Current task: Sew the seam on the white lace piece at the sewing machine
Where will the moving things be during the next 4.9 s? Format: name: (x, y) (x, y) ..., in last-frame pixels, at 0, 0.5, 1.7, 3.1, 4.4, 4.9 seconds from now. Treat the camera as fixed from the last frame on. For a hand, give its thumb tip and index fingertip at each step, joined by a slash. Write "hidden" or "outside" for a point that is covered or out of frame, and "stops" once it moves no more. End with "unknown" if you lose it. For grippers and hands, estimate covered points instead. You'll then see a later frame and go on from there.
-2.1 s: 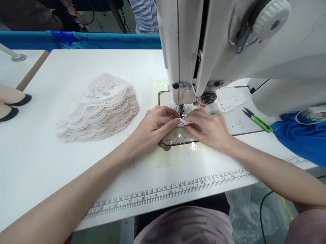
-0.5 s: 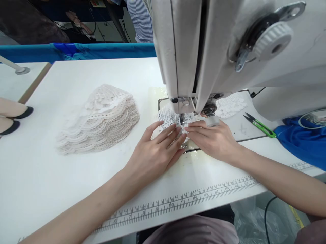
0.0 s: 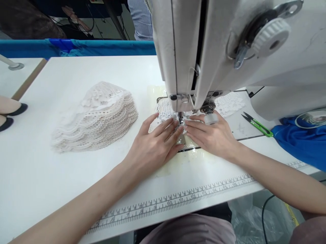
white lace piece: (174, 114) (173, 114) (172, 112) (188, 145) (188, 134) (187, 131)
left hand: (183, 144)/(187, 130) (183, 147)/(185, 132) (183, 143)/(184, 126) (183, 143)/(185, 131) (178, 150)/(181, 146) (175, 147)/(186, 138)
right hand: (191, 131)/(187, 130) (190, 135)/(188, 131) (189, 132)/(187, 127) (194, 132)/(188, 129) (186, 158)/(187, 135) (197, 138)/(188, 143)

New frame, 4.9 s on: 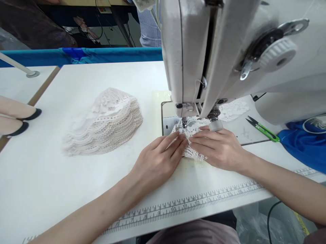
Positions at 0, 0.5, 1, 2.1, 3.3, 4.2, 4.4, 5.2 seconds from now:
white lace piece: (191, 136) (189, 135) (187, 134) (183, 125) (176, 115) (170, 153) (178, 168) (177, 164)
left hand: (179, 151)/(189, 142) (179, 147)/(189, 138) (179, 144)/(186, 135) (183, 148)/(186, 136) (184, 140)/(184, 126) (170, 142)/(172, 136) (176, 149)/(174, 151) (169, 150)/(180, 141)
right hand: (201, 143)/(191, 147) (200, 142)/(189, 144) (198, 140)/(189, 141) (192, 143)/(188, 138) (191, 137)/(191, 128) (203, 129)/(201, 130) (188, 151)/(188, 139) (191, 148)/(189, 142)

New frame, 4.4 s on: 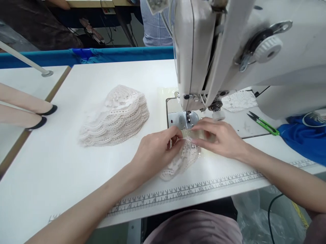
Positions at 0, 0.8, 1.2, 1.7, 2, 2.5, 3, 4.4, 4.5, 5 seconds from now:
white lace piece: (182, 157) (182, 153) (181, 159) (179, 161) (179, 159) (181, 158) (182, 158) (184, 166) (183, 162) (181, 137)
left hand: (181, 140)/(178, 142) (174, 141)/(184, 132) (180, 134)/(187, 136) (180, 133)/(185, 135) (178, 130)/(184, 134) (180, 125)/(184, 133) (195, 144)/(183, 147) (195, 151)/(194, 154) (191, 146)/(188, 145) (193, 147)/(197, 137)
right hand: (191, 142)/(191, 131) (195, 139)/(193, 133) (194, 134)/(193, 131) (195, 147)/(191, 132) (198, 142)/(194, 130) (200, 142)/(201, 135) (196, 144)/(195, 136) (201, 148)/(196, 152) (197, 139)/(194, 144) (196, 125)/(195, 127)

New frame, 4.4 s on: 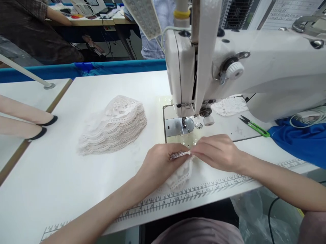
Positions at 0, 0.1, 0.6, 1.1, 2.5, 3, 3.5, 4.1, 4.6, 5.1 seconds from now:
white lace piece: (180, 169) (180, 166) (178, 142) (180, 143) (177, 137) (179, 138) (178, 129) (179, 129) (179, 130) (175, 126)
left hand: (190, 155)/(190, 158) (187, 150)/(184, 150) (188, 151)/(192, 142) (184, 143)/(190, 134) (181, 140)/(187, 133) (180, 138)/(187, 132) (170, 142)/(178, 144) (186, 132)/(184, 133) (183, 139)/(183, 140) (181, 142)/(186, 135)
right hand: (195, 151)/(192, 156) (192, 144)/(189, 148) (192, 130)/(190, 132) (199, 133)/(193, 132) (199, 133)/(191, 131) (199, 130)/(191, 129) (197, 137)/(188, 134) (189, 125)/(190, 126) (190, 133)/(189, 135) (194, 133)/(191, 137)

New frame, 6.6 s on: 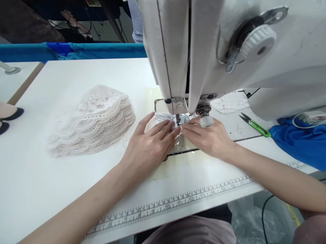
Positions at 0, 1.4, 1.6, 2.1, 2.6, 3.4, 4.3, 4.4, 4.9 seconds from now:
white lace piece: (168, 121) (165, 124) (164, 123) (163, 120) (163, 117) (165, 112) (184, 134) stops
left hand: (176, 137)/(182, 130) (176, 145)/(182, 136) (176, 144)/(183, 134) (178, 140)/(181, 130) (177, 139)/(181, 128) (176, 139)/(178, 128) (169, 139)/(184, 134) (171, 141)/(185, 137) (170, 143)/(185, 138)
right hand: (191, 128)/(186, 132) (192, 133)/(184, 133) (192, 132)/(185, 133) (191, 128)/(184, 129) (193, 127)/(186, 128) (193, 128)/(186, 130) (189, 135)/(188, 134) (191, 131)/(188, 130) (189, 132)/(186, 126)

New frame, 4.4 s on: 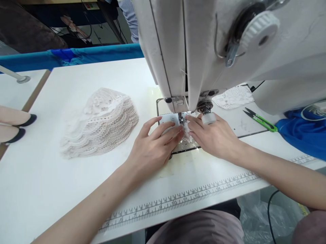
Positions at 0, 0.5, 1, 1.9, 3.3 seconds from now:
white lace piece: (187, 131) (188, 132) (189, 122) (189, 121) (189, 119)
left hand: (174, 139)/(188, 135) (173, 141)/(187, 136) (174, 141)/(184, 139) (175, 136)/(184, 130) (168, 133)/(180, 129)
right hand: (193, 129)/(191, 128) (191, 130)/(188, 124) (196, 131)/(187, 133) (196, 129)/(187, 131) (195, 130)/(186, 131)

